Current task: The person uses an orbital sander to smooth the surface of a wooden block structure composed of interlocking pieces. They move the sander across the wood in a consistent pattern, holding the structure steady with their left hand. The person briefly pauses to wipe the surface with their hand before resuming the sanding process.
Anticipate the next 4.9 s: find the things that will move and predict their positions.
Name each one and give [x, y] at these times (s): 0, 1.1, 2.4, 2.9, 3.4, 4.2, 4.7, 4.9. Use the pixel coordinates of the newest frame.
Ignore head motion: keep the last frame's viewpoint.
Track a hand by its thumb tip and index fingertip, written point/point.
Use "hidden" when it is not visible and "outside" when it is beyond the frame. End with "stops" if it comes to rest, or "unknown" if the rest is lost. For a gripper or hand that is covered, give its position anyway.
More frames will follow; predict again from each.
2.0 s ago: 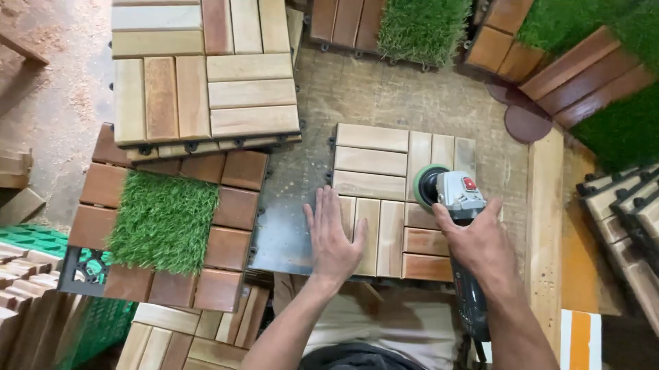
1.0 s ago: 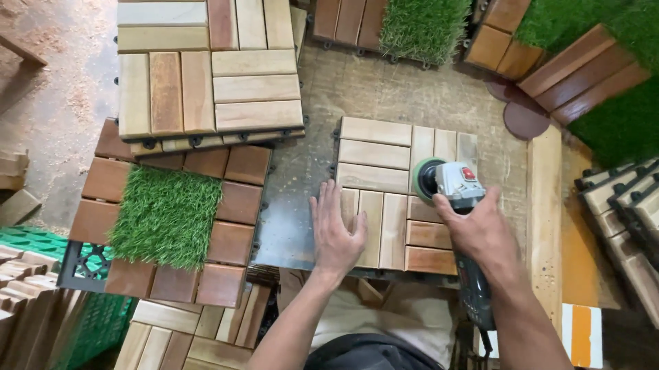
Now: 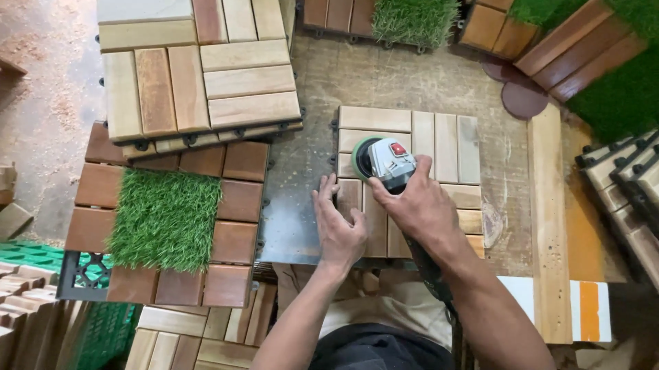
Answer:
grey and black power sander with green pad: [399, 187] [502, 197] [444, 192] [524, 218] [456, 225] [383, 204] [390, 274] [410, 271]
left hand: [353, 212]/[333, 179] [357, 210]/[341, 183] [371, 218]/[343, 186] [368, 216]/[344, 186] [370, 218]/[346, 189] [291, 234]/[291, 195] [281, 238]/[289, 198] [290, 237]/[297, 197]
right hand: [371, 178]/[415, 164] [479, 182]/[526, 180] [423, 187]/[462, 177] [498, 203]/[543, 205] [431, 220]/[472, 206] [359, 205]/[396, 178] [368, 286]/[401, 239] [387, 278]/[420, 234]

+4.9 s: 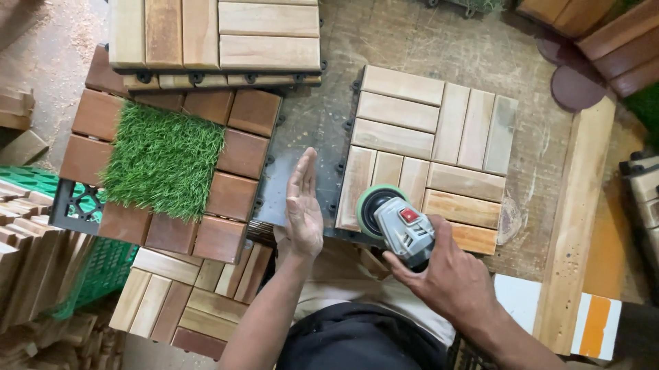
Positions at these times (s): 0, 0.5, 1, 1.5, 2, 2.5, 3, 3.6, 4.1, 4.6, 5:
grey and black power sander with green pad: [414, 257] [458, 184] [477, 262] [544, 219] [531, 276] [545, 246] [558, 164] [560, 125] [541, 178] [549, 150] [508, 126]
left hand: [290, 200]/[305, 159] [365, 182]/[365, 148] [399, 164]/[378, 123] [452, 162]/[431, 108] [457, 157]/[440, 103] [457, 158]/[447, 99] [459, 153]/[445, 104] [459, 152]/[444, 104] [463, 151]/[441, 107] [431, 201]/[415, 147] [392, 193]/[361, 141]
right hand: [388, 260]/[432, 220] [431, 180]/[476, 163] [450, 260]/[491, 239] [522, 206]/[562, 202] [507, 267]/[546, 260] [525, 234]/[569, 222] [541, 149]/[582, 149] [546, 105]/[597, 105] [525, 165]/[567, 164] [534, 129]/[580, 134] [490, 112]/[549, 108]

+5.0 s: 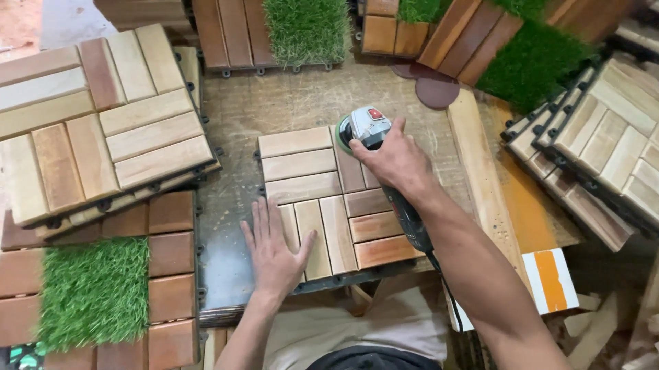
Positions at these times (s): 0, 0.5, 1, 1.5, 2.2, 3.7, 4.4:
grey and black power sander with green pad: [377, 147] [320, 145] [288, 149] [351, 136] [427, 149] [332, 146] [316, 146]
left hand: [317, 234]/[272, 199] [315, 233]/[269, 200] [316, 232]/[269, 199] [319, 230]/[269, 198] [338, 179]/[295, 144] [285, 167]/[270, 145] [278, 168]/[256, 143]
right hand: [352, 143]/[403, 121] [293, 143]/[337, 123] [260, 150]/[300, 129] [324, 133]/[368, 115] [399, 137]/[452, 125] [304, 146]/[349, 125] [289, 149]/[332, 127]

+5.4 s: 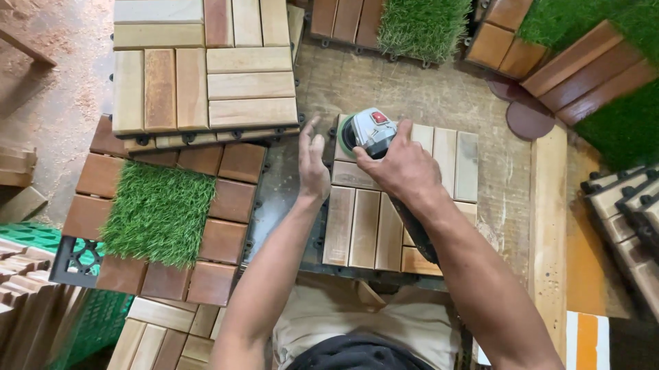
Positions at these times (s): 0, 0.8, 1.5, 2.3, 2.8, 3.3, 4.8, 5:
grey and black power sander with green pad: [380, 153] [480, 186] [504, 225] [393, 206] [378, 256] [385, 247] [405, 212] [389, 242]
left hand: [317, 137]/[317, 116] [383, 161]/[361, 127] [396, 170]/[381, 131] [343, 111]/[366, 114] [352, 118]/[369, 120] [351, 119]/[367, 121] [360, 119]/[371, 122] [359, 124]/[368, 121]
right hand: [357, 149]/[399, 134] [456, 173]/[504, 170] [480, 211]/[529, 212] [367, 202]/[412, 183] [350, 262]/[389, 229] [360, 251]/[399, 223] [381, 210]/[420, 187] [364, 247]/[402, 215]

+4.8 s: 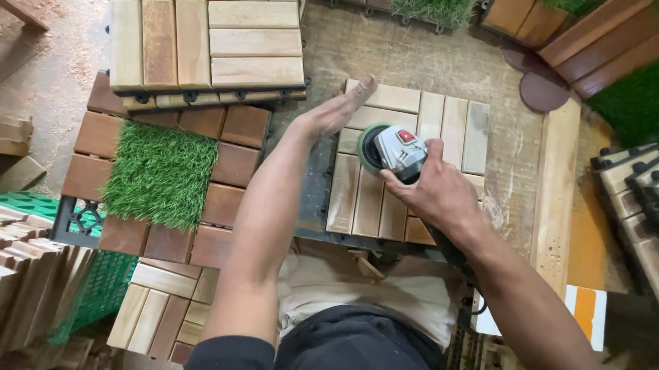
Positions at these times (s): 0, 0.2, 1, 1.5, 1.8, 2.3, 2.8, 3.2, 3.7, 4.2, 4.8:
grey and black power sander with green pad: [410, 176] [392, 205] [398, 195] [401, 212] [434, 171] [436, 255] [482, 189] [460, 258] [510, 263] [446, 258] [507, 220]
left hand: [366, 76]/[377, 84] [365, 81]/[374, 83] [366, 75]/[376, 84] [377, 88]/[373, 83] [383, 92]/[378, 84] [390, 122]/[382, 90] [394, 128]/[384, 90] [394, 126]/[383, 88] [394, 126]/[383, 87] [394, 125]/[383, 87] [388, 121]/[381, 87]
right hand: [385, 173]/[426, 151] [367, 209]/[406, 179] [373, 197]/[412, 169] [379, 217]/[416, 189] [408, 168]/[453, 149] [410, 260]/[446, 224] [457, 180]/[512, 163] [433, 259]/[473, 222] [481, 248]/[527, 227] [417, 255]/[460, 218] [483, 203]/[528, 194]

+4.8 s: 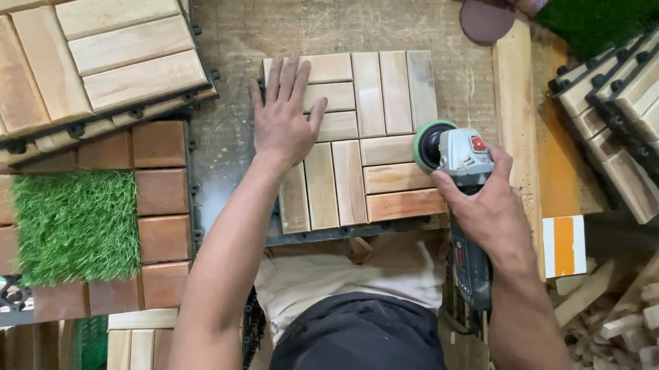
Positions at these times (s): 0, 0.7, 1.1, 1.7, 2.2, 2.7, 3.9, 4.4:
grey and black power sander with green pad: [468, 185] [402, 175] [445, 166] [486, 167] [405, 152] [472, 135] [467, 117] [428, 113]
right hand: [438, 174]/[487, 150] [372, 172]/[415, 133] [415, 158]/[464, 130] [456, 155]/[503, 136] [375, 149]/[419, 113] [442, 125]/[489, 108] [440, 105]/[489, 88] [398, 105]/[445, 78]

